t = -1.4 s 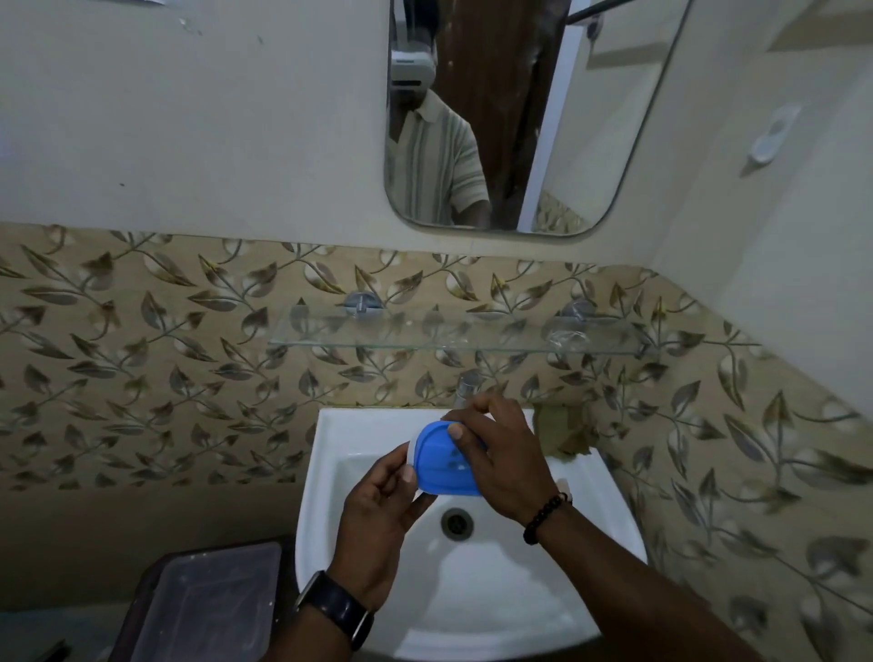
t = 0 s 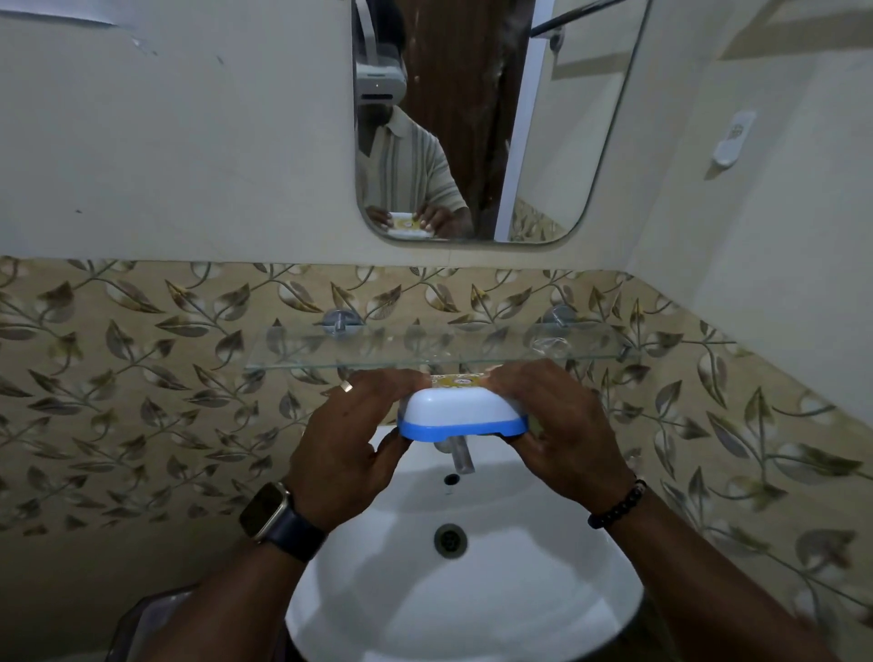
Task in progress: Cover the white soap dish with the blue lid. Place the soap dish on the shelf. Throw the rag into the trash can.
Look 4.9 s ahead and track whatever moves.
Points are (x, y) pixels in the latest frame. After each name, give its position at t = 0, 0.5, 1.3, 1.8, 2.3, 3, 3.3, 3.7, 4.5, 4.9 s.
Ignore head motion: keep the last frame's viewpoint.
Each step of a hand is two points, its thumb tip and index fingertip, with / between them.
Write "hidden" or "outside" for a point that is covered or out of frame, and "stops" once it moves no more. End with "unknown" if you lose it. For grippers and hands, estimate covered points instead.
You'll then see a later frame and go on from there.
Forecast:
white soap dish with blue lid: (461, 408) (458, 335) (451, 331) stops
olive green rag: (548, 437) (548, 437) (548, 437) (548, 437) (548, 437) (548, 437) (550, 419) (569, 429) (374, 396) (99, 474)
left hand: (403, 421)/(418, 379) (421, 366)/(431, 316) (434, 350)/(429, 305) (503, 358)/(483, 313) (568, 440)/(548, 421) (557, 475)/(542, 432) (532, 475)/(542, 447) (543, 458)/(552, 455) (336, 422)/(345, 392) (31, 515)/(39, 484)
right hand: (494, 410)/(491, 377) (484, 359)/(492, 320) (472, 351)/(477, 315) (517, 360)/(555, 304) (579, 436)/(613, 381) (538, 480)/(546, 432) (557, 475)/(547, 446) (582, 464)/(570, 450) (417, 371)/(407, 361) (178, 429)/(146, 411)

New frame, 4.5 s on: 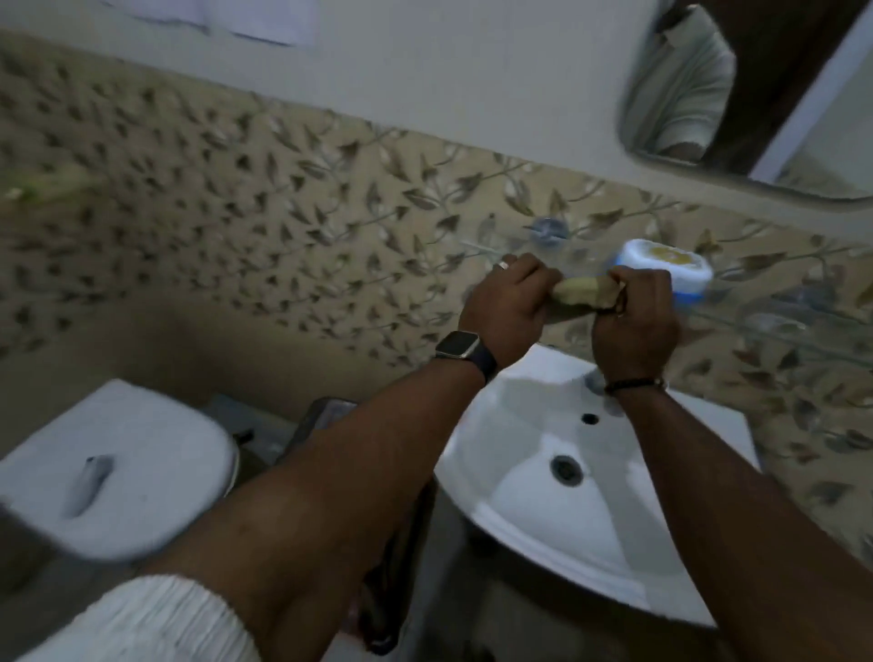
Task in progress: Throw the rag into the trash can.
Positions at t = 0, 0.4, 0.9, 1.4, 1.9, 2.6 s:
olive green rag: (580, 293) (372, 275) (327, 360) (338, 401) (336, 416) (331, 418)
left hand: (535, 305)/(551, 283) (329, 286)/(335, 269) (311, 375)/(317, 378) (325, 424)/(331, 421) (334, 432)/(332, 428) (346, 434)/(345, 429)
right hand: (624, 290)/(616, 277) (415, 268)/(400, 246) (348, 338)/(346, 339) (349, 384)/(354, 381) (344, 408)/(350, 416) (335, 433)/(338, 435)

